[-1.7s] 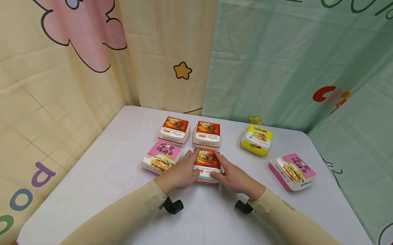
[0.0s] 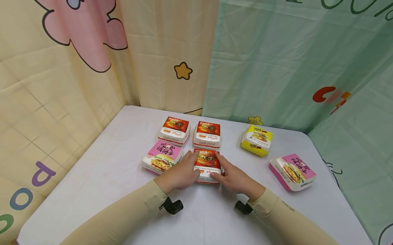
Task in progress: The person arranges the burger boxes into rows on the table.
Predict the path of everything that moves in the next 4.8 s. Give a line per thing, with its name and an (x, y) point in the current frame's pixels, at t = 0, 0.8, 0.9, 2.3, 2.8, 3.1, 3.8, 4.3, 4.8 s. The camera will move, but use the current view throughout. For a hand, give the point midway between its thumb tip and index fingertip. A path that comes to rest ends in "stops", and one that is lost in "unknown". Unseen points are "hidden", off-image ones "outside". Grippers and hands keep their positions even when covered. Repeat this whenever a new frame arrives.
red and white burger box: (207, 165) (207, 165) (207, 166) (207, 166) (207, 165) (197, 152) stops
left hand: (198, 161) (198, 161) (198, 161) (198, 162) (199, 159) (203, 153) (240, 128) (252, 125) (254, 132)
right hand: (210, 164) (211, 164) (210, 164) (210, 164) (213, 160) (222, 156) (267, 133) (266, 132) (264, 137)

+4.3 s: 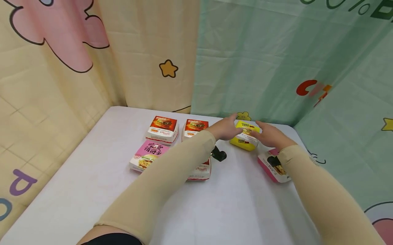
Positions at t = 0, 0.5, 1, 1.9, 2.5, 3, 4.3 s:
yellow burger box: (246, 135) (247, 135) (244, 135) (234, 135) (229, 135) stops
left hand: (239, 121) (241, 128) (240, 132) (227, 132) (222, 131) stops
right hand: (253, 127) (252, 132) (248, 133) (239, 133) (233, 132) stops

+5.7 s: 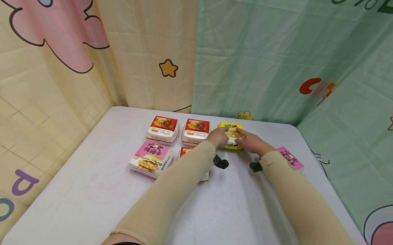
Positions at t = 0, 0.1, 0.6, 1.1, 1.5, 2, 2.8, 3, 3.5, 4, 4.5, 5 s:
pink burger box: (289, 160) (289, 160) (289, 160) (289, 160) (289, 160) (289, 160) (289, 160) (289, 160) (282, 166) stops
left hand: (227, 134) (227, 134) (226, 134) (227, 134) (227, 133) (227, 130) (260, 138) (266, 146) (275, 160) (281, 170) (275, 167) (275, 168)
right hand: (235, 135) (235, 135) (235, 135) (236, 133) (237, 132) (242, 130) (279, 141) (287, 147) (288, 157) (286, 159) (283, 160) (282, 160)

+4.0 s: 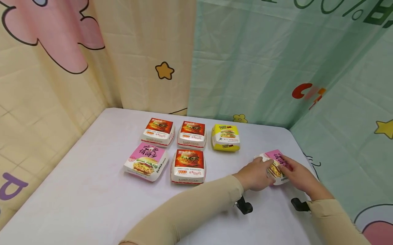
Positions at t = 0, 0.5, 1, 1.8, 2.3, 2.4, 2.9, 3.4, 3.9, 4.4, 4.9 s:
pink burger box: (276, 167) (274, 167) (274, 167) (274, 167) (273, 168) (273, 168) (271, 169) (266, 171) (256, 173) (243, 175) (236, 170)
left hand: (275, 172) (269, 169) (269, 170) (268, 169) (268, 169) (268, 169) (266, 170) (261, 176) (252, 182) (239, 182) (229, 171)

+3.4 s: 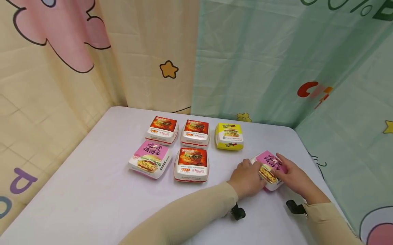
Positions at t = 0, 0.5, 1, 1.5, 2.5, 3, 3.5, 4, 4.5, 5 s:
pink burger box: (269, 169) (259, 172) (246, 173) (238, 169) (236, 166) stops
left hand: (264, 175) (255, 181) (242, 181) (232, 170) unknown
right hand: (273, 163) (268, 166) (251, 167) (244, 163) (240, 164) (240, 163) stops

